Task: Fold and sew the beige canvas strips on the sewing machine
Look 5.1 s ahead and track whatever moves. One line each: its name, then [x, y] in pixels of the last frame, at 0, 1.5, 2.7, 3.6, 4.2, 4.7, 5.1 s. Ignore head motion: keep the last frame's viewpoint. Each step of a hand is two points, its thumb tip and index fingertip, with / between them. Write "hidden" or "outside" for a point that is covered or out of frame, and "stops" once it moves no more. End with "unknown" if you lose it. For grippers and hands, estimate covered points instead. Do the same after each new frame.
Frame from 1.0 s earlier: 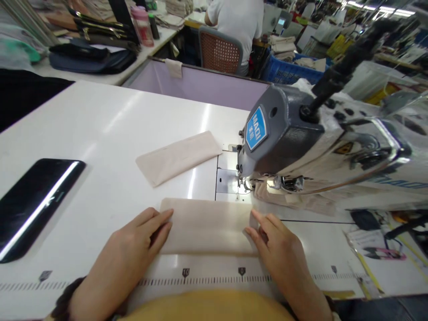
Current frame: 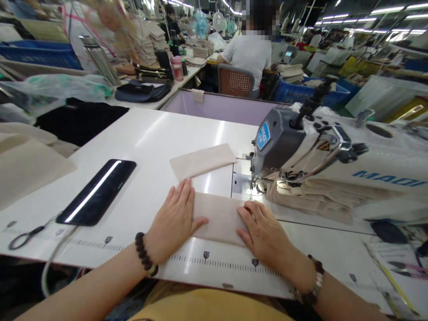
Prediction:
beige canvas strip: [218, 218] [241, 175] [241, 175] [239, 165] [238, 162] [215, 182] [216, 197]
left hand: [208, 219]/[200, 193] [248, 195]/[248, 186] [257, 207]/[251, 211] [251, 196]/[248, 199] [251, 193]/[250, 193] [252, 208]/[246, 203] [250, 220]/[249, 222]
right hand: [240, 228]/[237, 211] [265, 205]/[252, 199] [263, 220]/[255, 215] [258, 209]/[253, 196] [258, 209]/[254, 197] [262, 206]/[255, 198] [264, 218]/[257, 216]

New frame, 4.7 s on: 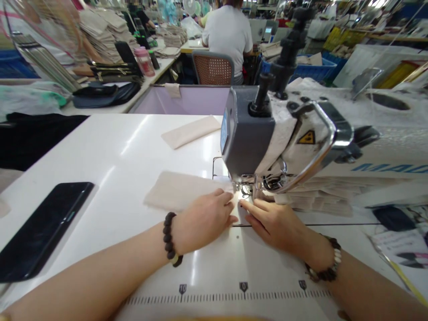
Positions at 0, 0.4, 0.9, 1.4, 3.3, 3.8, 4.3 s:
beige canvas strip: [191, 193] [191, 212] [192, 201] [195, 180] [200, 238] [222, 196] [221, 184]
left hand: [237, 217]/[231, 211] [235, 235]/[235, 236] [231, 221]/[235, 223] [232, 199]/[238, 199] [200, 247]/[213, 232] [230, 214]/[231, 200] [232, 204]/[234, 189]
right hand: [248, 215]/[240, 204] [249, 232]/[244, 226] [246, 224]/[241, 217] [244, 213]/[239, 200] unknown

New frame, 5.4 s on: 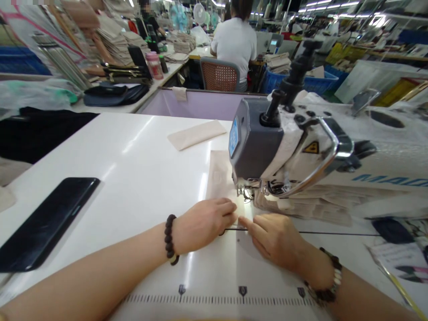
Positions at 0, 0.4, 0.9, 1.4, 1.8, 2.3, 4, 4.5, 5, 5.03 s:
beige canvas strip: [224, 185] [222, 173] [221, 166] [207, 171] [193, 209] [195, 200] [189, 148] stops
left hand: [235, 223]/[232, 224] [234, 208]/[235, 210] [236, 202]/[240, 195] [237, 212]/[232, 197] [236, 237]/[233, 230] [233, 225]/[235, 226] [215, 194]/[222, 185] [210, 246]/[220, 238] [204, 245]/[218, 239] [204, 245]/[218, 239]
right hand: [250, 226]/[243, 224] [253, 215]/[240, 203] [253, 214]/[240, 201] [254, 213]/[240, 200] [255, 216]/[242, 209] [253, 224]/[242, 221] unknown

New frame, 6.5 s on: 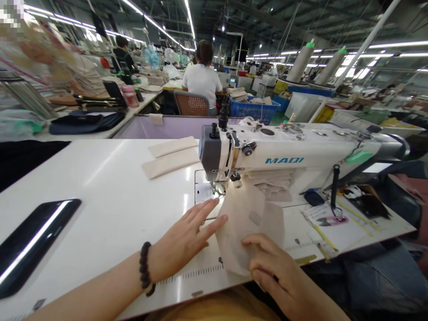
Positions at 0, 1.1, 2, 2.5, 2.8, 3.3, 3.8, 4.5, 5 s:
beige canvas strip: [249, 227] [193, 227] [194, 230] [201, 231] [201, 231] [194, 230] stops
left hand: [206, 232]/[226, 219] [153, 246]/[157, 216] [149, 235]/[167, 228] [154, 235]/[166, 226] [155, 233]/[165, 231] [155, 230]/[166, 225] [157, 231]/[164, 225] [160, 228]/[166, 225] [162, 229]/[164, 226]
right hand: [256, 268]/[255, 284] [231, 228]/[231, 206] [222, 226]/[220, 222] [229, 238]/[227, 228] [233, 242]/[229, 230] [224, 230]/[222, 226] [225, 223]/[220, 222] [224, 221]/[221, 221] [223, 221]/[225, 225]

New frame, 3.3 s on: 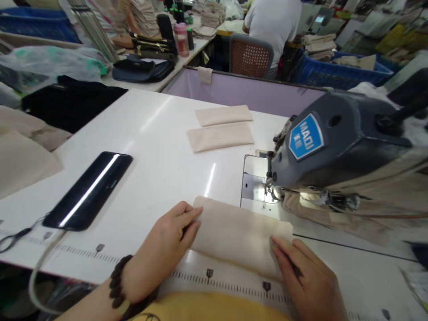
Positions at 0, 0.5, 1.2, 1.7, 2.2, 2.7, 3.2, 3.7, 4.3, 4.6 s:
beige canvas strip: [239, 235] [238, 234] [237, 233] [239, 234] [237, 235] [238, 233] [235, 233] [246, 182] [254, 180] [254, 179]
left hand: [197, 219]/[207, 214] [200, 220]/[205, 211] [203, 219]/[208, 213] [204, 219]/[205, 212] [228, 235]/[233, 219] [233, 244]/[229, 204] [217, 243]/[226, 228] [254, 200]/[255, 196] [262, 204]/[264, 193] [263, 202]/[264, 191]
right hand: [280, 254]/[272, 240] [285, 248]/[273, 237] [282, 244]/[274, 236] [283, 244]/[279, 243] [249, 249]/[251, 226] [246, 250]/[248, 223] [248, 251]/[251, 225] [273, 236]/[257, 227] [277, 221]/[269, 215] [277, 219]/[270, 214]

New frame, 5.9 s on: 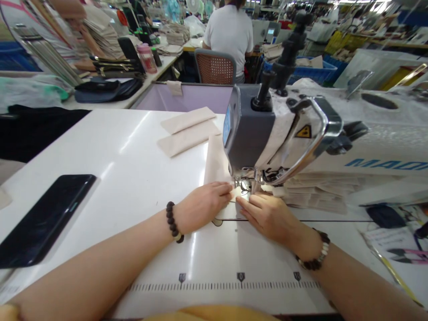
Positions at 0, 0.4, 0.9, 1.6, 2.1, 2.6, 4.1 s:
beige canvas strip: [218, 167] [217, 160] [215, 158] [189, 206] [192, 190] [194, 175] [205, 216]
left hand: [233, 200]/[230, 204] [232, 195]/[235, 192] [233, 192]/[234, 187] [231, 226]/[228, 227] [228, 211]/[232, 210] [227, 194]/[234, 188] [203, 224]/[210, 211]
right hand: [241, 209]/[238, 202] [239, 204]/[237, 193] [239, 203]/[237, 194] [243, 224]/[240, 221] [241, 213]/[236, 204] [240, 206]/[236, 194] [242, 207]/[237, 197]

